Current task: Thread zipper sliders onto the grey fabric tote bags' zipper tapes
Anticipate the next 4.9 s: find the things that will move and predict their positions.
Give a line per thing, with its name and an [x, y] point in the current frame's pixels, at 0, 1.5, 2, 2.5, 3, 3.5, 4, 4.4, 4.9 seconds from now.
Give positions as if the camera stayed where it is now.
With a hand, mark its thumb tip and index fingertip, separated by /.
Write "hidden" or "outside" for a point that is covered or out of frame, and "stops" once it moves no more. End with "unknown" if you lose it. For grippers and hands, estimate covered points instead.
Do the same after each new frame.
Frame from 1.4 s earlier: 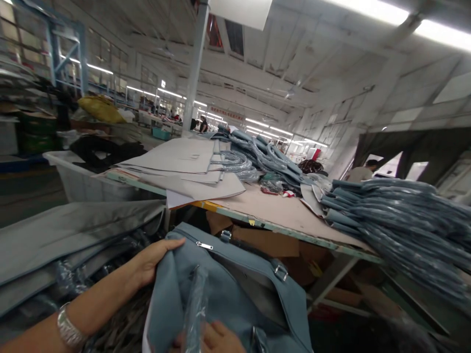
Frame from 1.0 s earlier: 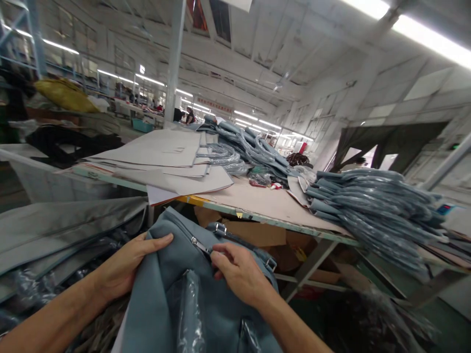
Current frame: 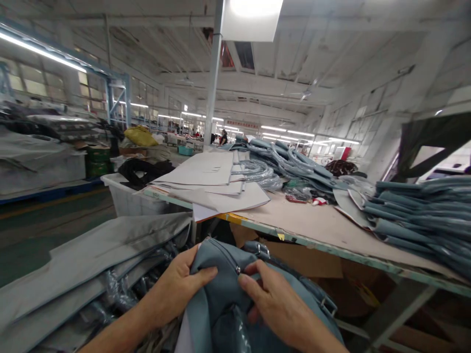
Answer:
blue-grey fabric tote bag: [232, 304] [269, 330] [280, 335] [280, 335] [278, 331] [277, 330] [273, 334] [267, 334] [259, 301]
metal zipper slider: [239, 271] [317, 310] [303, 334] [306, 336] [310, 331] [312, 330] [314, 329] [310, 329] [306, 313]
right hand: [241, 274]/[241, 280] [331, 313]/[334, 330] outside/[356, 345] outside/[345, 343] [356, 345]/[339, 321] outside/[344, 329] outside outside/[339, 332] outside/[338, 336]

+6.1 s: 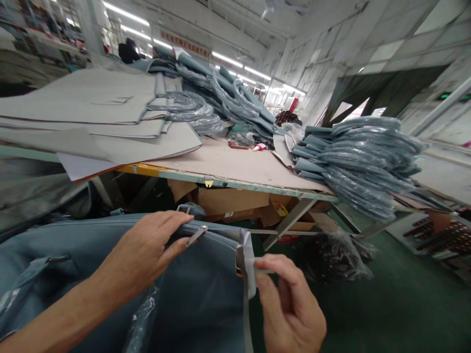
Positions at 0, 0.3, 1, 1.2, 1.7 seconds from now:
blue-grey fabric tote bag: [147, 294] [147, 303] [160, 281] [168, 279] [175, 274]
metal zipper slider: [198, 234] [196, 247] [304, 258] [286, 262] hidden
left hand: [193, 241]/[192, 219] [196, 252]/[200, 247] [165, 261]/[182, 250] [165, 262]/[185, 251] [157, 267]/[186, 253]
right hand: [259, 269]/[258, 262] [209, 257]/[202, 246] [309, 248]/[302, 250] [290, 246]/[284, 251] [229, 271]/[219, 261]

